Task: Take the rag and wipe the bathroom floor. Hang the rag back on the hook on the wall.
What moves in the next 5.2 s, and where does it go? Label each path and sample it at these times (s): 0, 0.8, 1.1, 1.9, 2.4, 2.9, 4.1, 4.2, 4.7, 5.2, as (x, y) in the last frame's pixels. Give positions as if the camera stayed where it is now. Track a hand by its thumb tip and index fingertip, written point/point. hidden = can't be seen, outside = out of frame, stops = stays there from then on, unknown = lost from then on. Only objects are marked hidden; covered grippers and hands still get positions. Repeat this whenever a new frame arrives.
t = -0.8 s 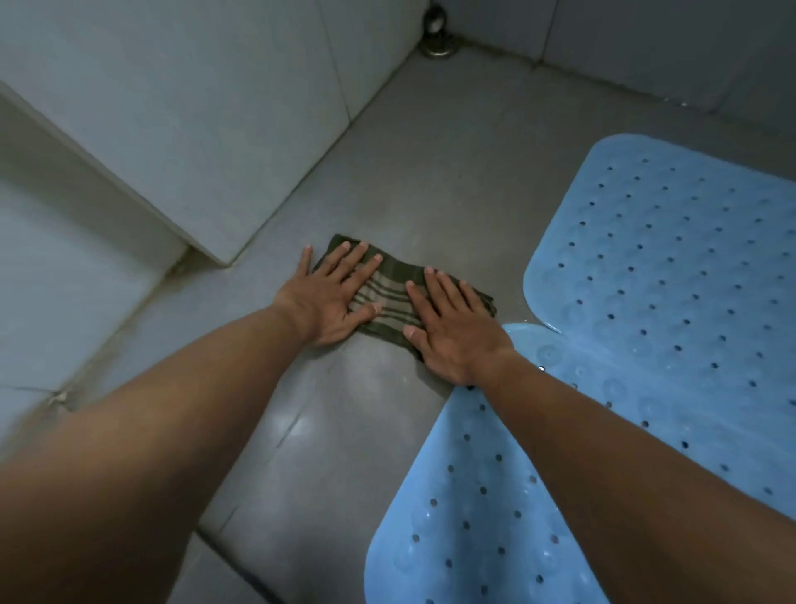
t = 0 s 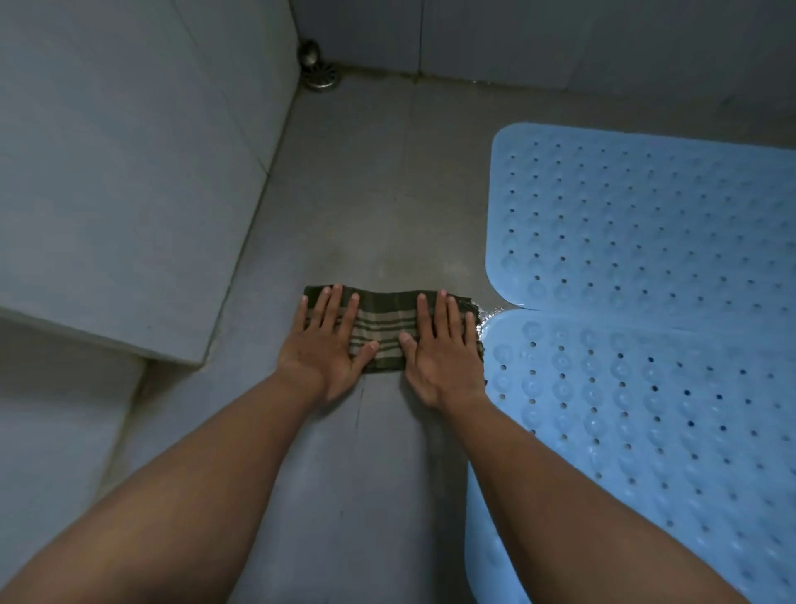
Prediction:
green striped rag: (389, 329) (395, 251) (406, 219) (414, 175) (425, 120) (432, 105) outside hidden hidden hidden
left hand: (375, 339)/(353, 290) (378, 252)/(364, 212) (390, 215)/(375, 178) (399, 178)/(383, 142) (414, 118)/(398, 85) (408, 81)/(401, 82) outside unknown
right hand: (410, 330)/(427, 293) (417, 250)/(431, 219) (425, 218)/(438, 189) (433, 164)/(445, 140) (441, 113)/(459, 90) (460, 92)/(463, 96) unknown

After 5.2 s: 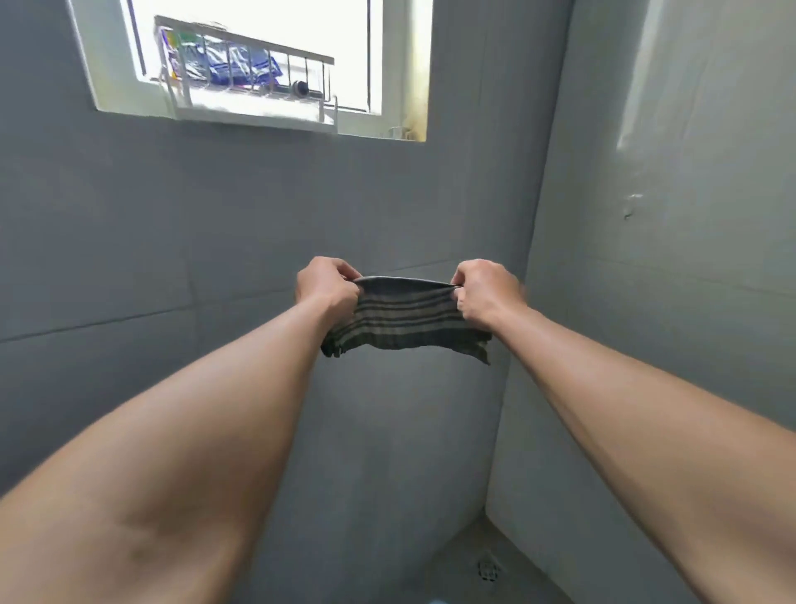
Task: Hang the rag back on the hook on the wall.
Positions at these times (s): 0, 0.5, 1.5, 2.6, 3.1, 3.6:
green striped rag: (405, 315) (552, 254) (618, 220) (621, 222) (622, 237) (617, 238)
left hand: (354, 291)/(363, 285) (511, 225)/(519, 223) (590, 202)/(609, 206) (590, 220)/(607, 198) (587, 249)/(606, 221) (599, 234)/(602, 224)
right hand: (462, 288)/(454, 287) (606, 237)/(602, 235) (663, 216)/(647, 208) (637, 210)/(634, 206) (639, 229)/(635, 213) (647, 231)/(641, 225)

